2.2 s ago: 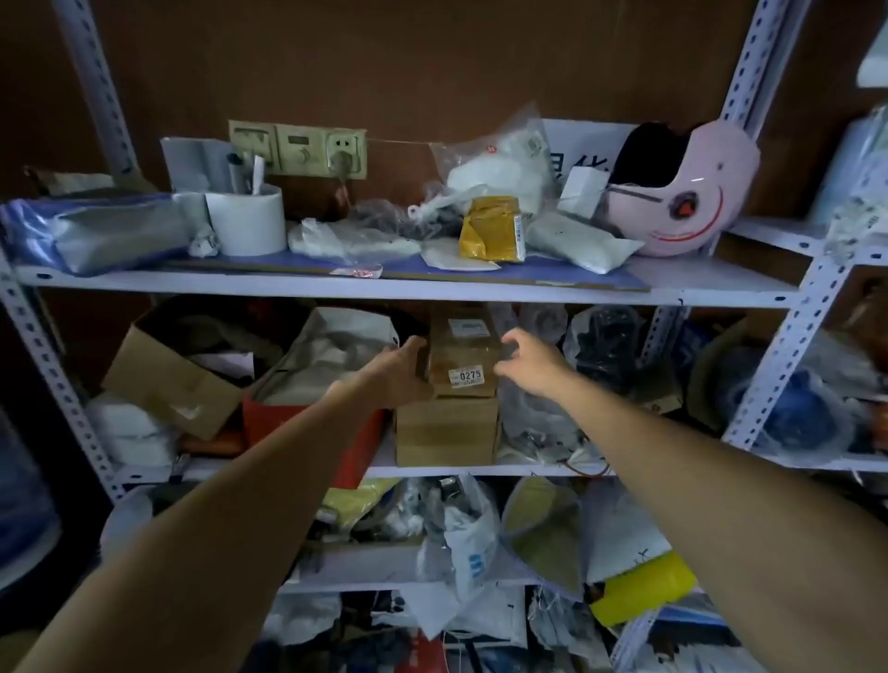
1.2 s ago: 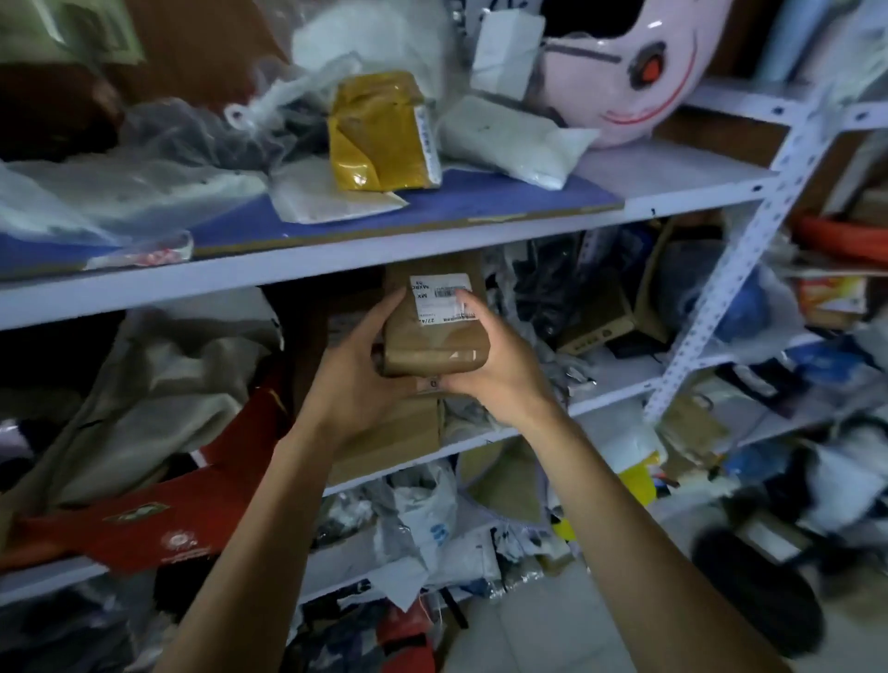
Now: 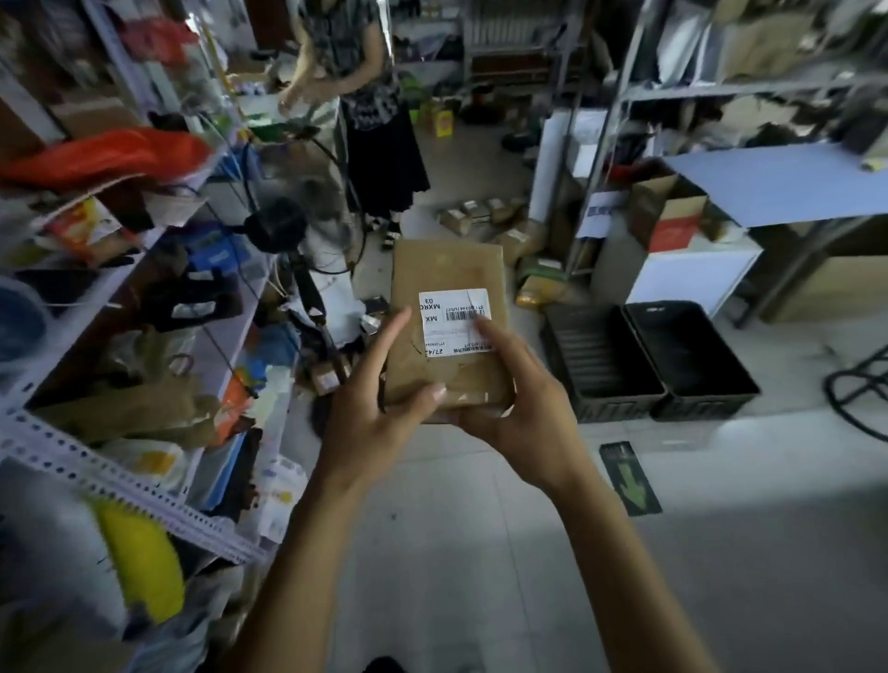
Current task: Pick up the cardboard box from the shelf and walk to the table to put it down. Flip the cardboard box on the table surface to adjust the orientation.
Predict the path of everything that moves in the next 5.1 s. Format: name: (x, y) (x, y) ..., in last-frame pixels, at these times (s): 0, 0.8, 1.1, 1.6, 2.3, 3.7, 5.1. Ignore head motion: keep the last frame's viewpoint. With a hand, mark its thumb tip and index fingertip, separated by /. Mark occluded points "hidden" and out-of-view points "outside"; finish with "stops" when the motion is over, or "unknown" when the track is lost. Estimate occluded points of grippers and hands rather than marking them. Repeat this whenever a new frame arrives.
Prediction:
small sealed cardboard box with white label: (448, 327) (753, 253) (868, 259) outside outside outside outside
left hand: (440, 386)/(412, 309) (712, 295)/(735, 237) (822, 309)/(846, 241) outside outside outside outside
right hand: (448, 416)/(474, 322) (702, 308)/(769, 262) (813, 313)/(885, 266) outside outside outside outside

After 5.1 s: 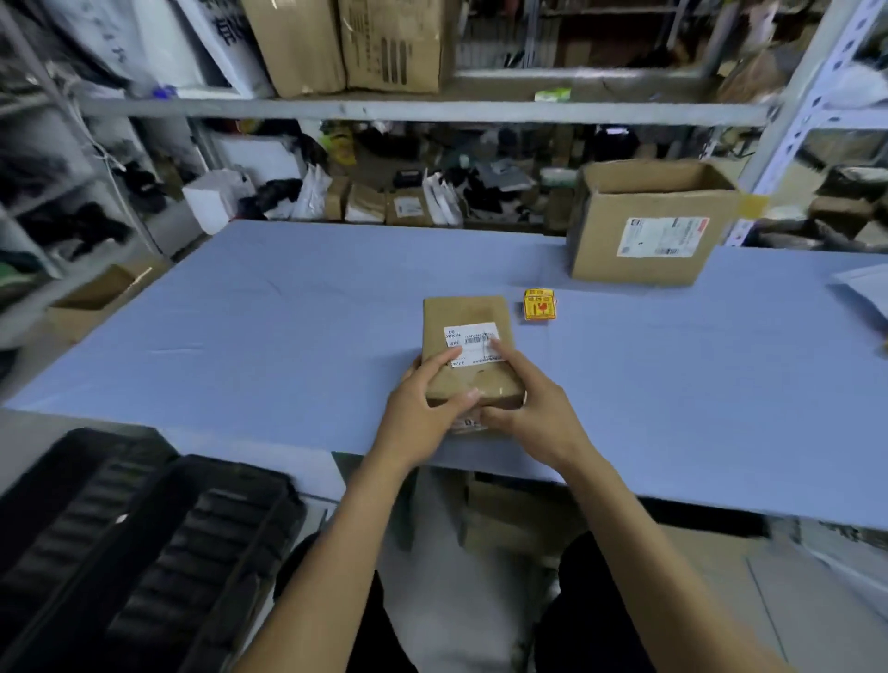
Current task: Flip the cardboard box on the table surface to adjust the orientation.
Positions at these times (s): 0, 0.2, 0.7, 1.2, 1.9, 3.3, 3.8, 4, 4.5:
small sealed cardboard box with white label: (470, 358) (461, 355) (452, 344) (426, 325) (437, 307) (431, 301) (409, 305) (412, 300) (426, 296)
left hand: (477, 391)/(465, 348) (465, 385)/(456, 349) (480, 390)/(454, 341) (383, 350)/(345, 292) (414, 352)/(392, 299) (422, 333)/(419, 289) (388, 327)/(392, 291) (387, 322)/(393, 286) (439, 329)/(438, 300)
right hand: (478, 415)/(489, 341) (458, 404)/(481, 332) (500, 360)/(477, 298) (462, 355)/(468, 306) (456, 344)/(470, 294) (413, 340)/(459, 301) (450, 327)/(453, 282) (452, 324)/(455, 278) (527, 330)/(546, 289)

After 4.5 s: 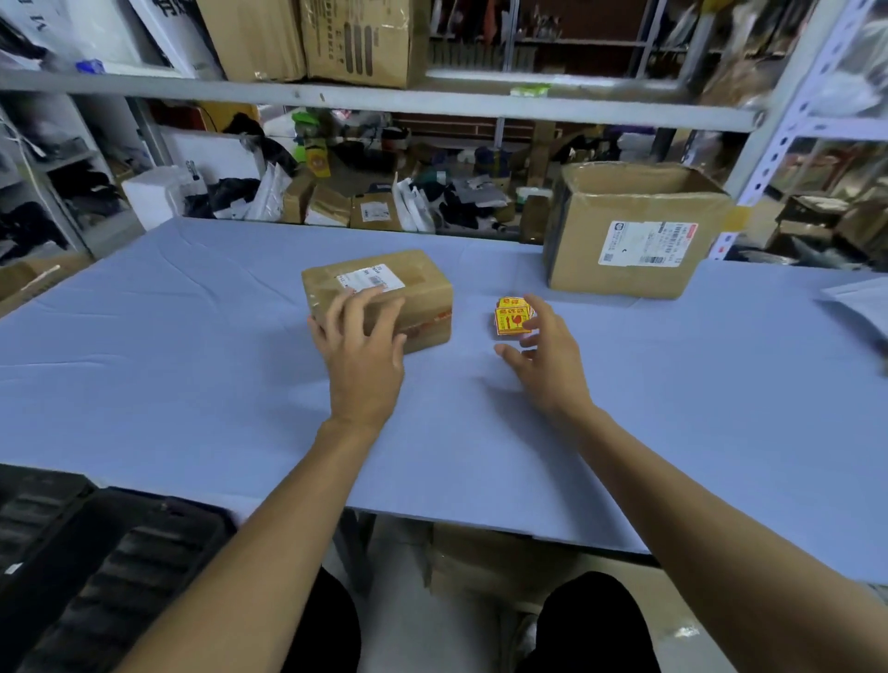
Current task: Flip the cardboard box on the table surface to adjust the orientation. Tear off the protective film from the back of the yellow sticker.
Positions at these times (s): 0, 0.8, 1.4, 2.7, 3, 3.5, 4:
yellow fragile sticker: (513, 315) (513, 315) (513, 315) (433, 374) (434, 356) (440, 370) (437, 377)
left hand: (395, 341)/(393, 307) (347, 333)/(349, 273) (500, 340)/(499, 314) (424, 375)/(415, 341) (428, 371)/(436, 364) (429, 376)/(436, 375) (428, 376)/(438, 366)
right hand: (500, 344)/(522, 297) (413, 332)/(419, 275) (517, 339)/(537, 303) (452, 362)/(447, 366) (446, 371)/(440, 377) (450, 379)/(434, 384) (451, 378)/(435, 382)

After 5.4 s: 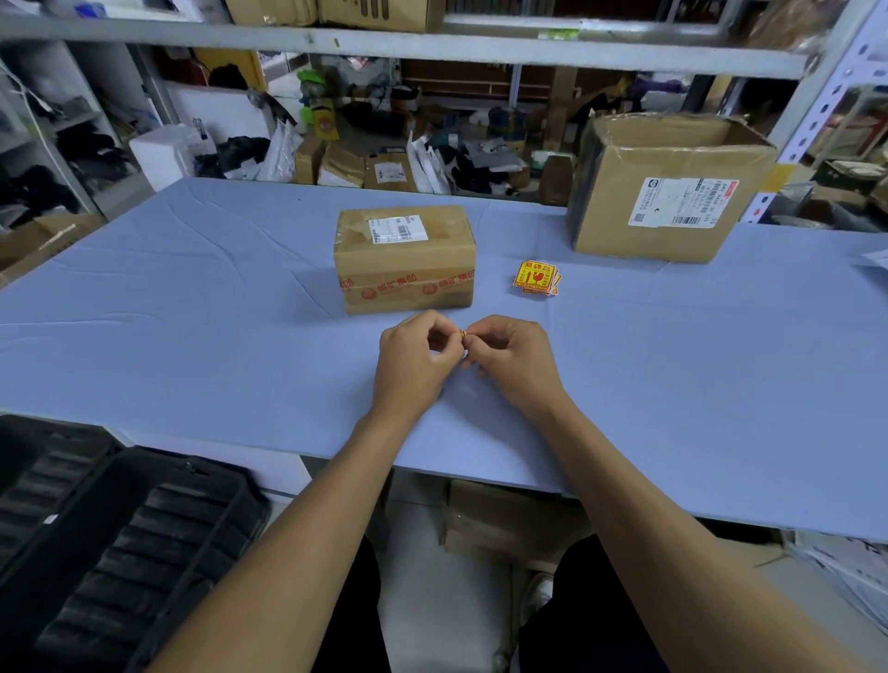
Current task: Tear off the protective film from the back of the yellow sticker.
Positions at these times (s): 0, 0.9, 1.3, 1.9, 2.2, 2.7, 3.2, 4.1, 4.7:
yellow fragile sticker: (463, 343) (459, 341) (459, 342) (462, 344) (464, 333) (464, 334) (466, 334) (475, 319) (453, 322)
left hand: (452, 336)/(454, 339) (453, 342)/(452, 344) (454, 340)/(451, 344) (456, 344)/(456, 348) (460, 341)/(462, 336) (457, 339)/(463, 333) (462, 340)/(466, 335) (453, 345)/(473, 337) (456, 332)/(455, 313)
right hand: (471, 341)/(460, 345) (471, 342)/(457, 346) (469, 341)/(456, 344) (471, 343)/(461, 349) (475, 332)/(463, 342) (474, 334)/(463, 344) (474, 338)/(463, 346) (483, 320)/(476, 339) (470, 331)/(468, 342)

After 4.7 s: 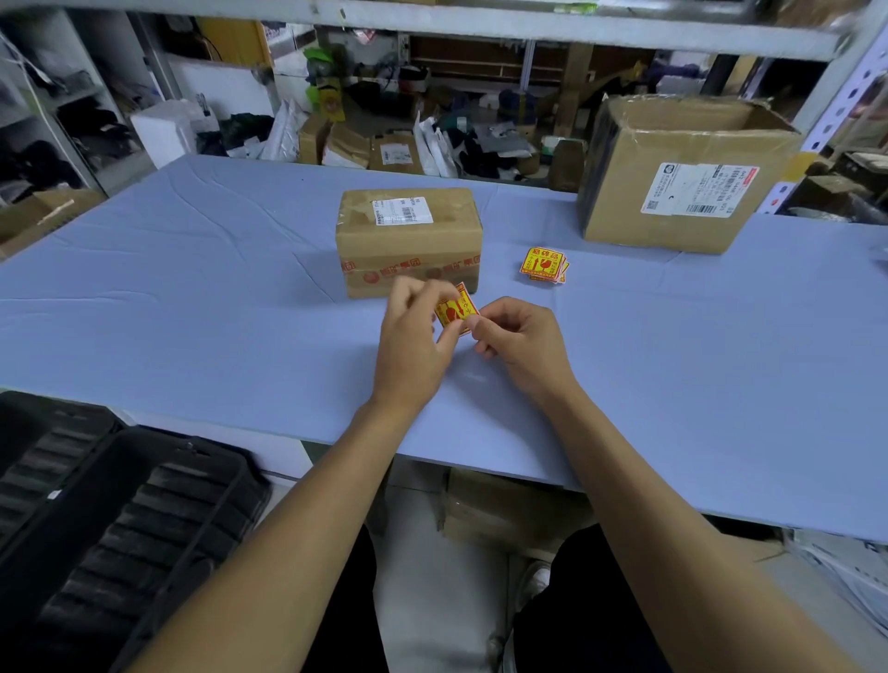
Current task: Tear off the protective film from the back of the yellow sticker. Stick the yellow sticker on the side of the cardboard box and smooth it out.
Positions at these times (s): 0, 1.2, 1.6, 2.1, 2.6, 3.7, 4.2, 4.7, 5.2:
yellow fragile sticker: (457, 308) (464, 322) (460, 325) (481, 325) (487, 336) (483, 330) (459, 271) (462, 261) (461, 262)
translucent white sticker backing film: hidden (479, 305) (469, 322) (520, 326) (531, 319) hidden (504, 327) stops
left hand: (459, 318)/(459, 300) (465, 327)/(465, 322) (461, 321)/(460, 326) (451, 322)/(457, 325) (463, 322)/(458, 325) (454, 317)/(454, 310) (439, 261)/(442, 255) (448, 249)/(429, 250) (449, 248)/(427, 257)
right hand: (474, 318)/(471, 329) (478, 325)/(469, 331) (476, 328)/(468, 334) (559, 339)/(546, 344) (541, 319)/(541, 328) (503, 311)/(496, 328) (473, 262)/(472, 273) (474, 250)/(478, 268) (473, 249)/(476, 267)

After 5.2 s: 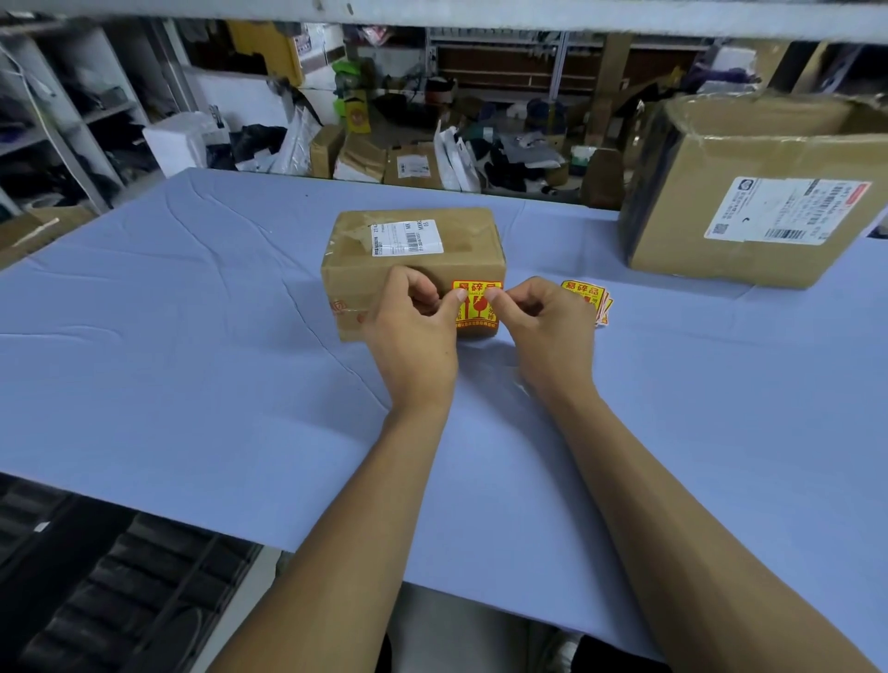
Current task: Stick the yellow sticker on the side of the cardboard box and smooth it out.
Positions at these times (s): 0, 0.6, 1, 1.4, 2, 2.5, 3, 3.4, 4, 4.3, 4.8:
yellow fragile sticker: (477, 304) (477, 306) (477, 302) (471, 301) (464, 290) stops
translucent white sticker backing film: (531, 389) (531, 389) (531, 389) (531, 389) (531, 389) (531, 389) (531, 389) (531, 389) (531, 389) (531, 389) (545, 410)
left hand: (462, 286)/(434, 297) (462, 288)/(437, 304) (456, 286)/(430, 302) (466, 284)/(425, 242) (453, 271)/(416, 230) (455, 304)/(412, 229) (460, 294)/(413, 231) (454, 277)/(413, 232) (437, 264)/(413, 232) (442, 298)/(433, 265) (538, 409)/(530, 397)
right hand: (493, 287)/(496, 309) (492, 287)/(498, 313) (493, 289)/(506, 316) (480, 291)/(481, 242) (472, 277)/(479, 236) (467, 313)/(476, 237) (466, 302)/(477, 239) (476, 285)/(480, 237) (481, 276)/(485, 233) (535, 289)/(534, 260) (559, 401)/(546, 385)

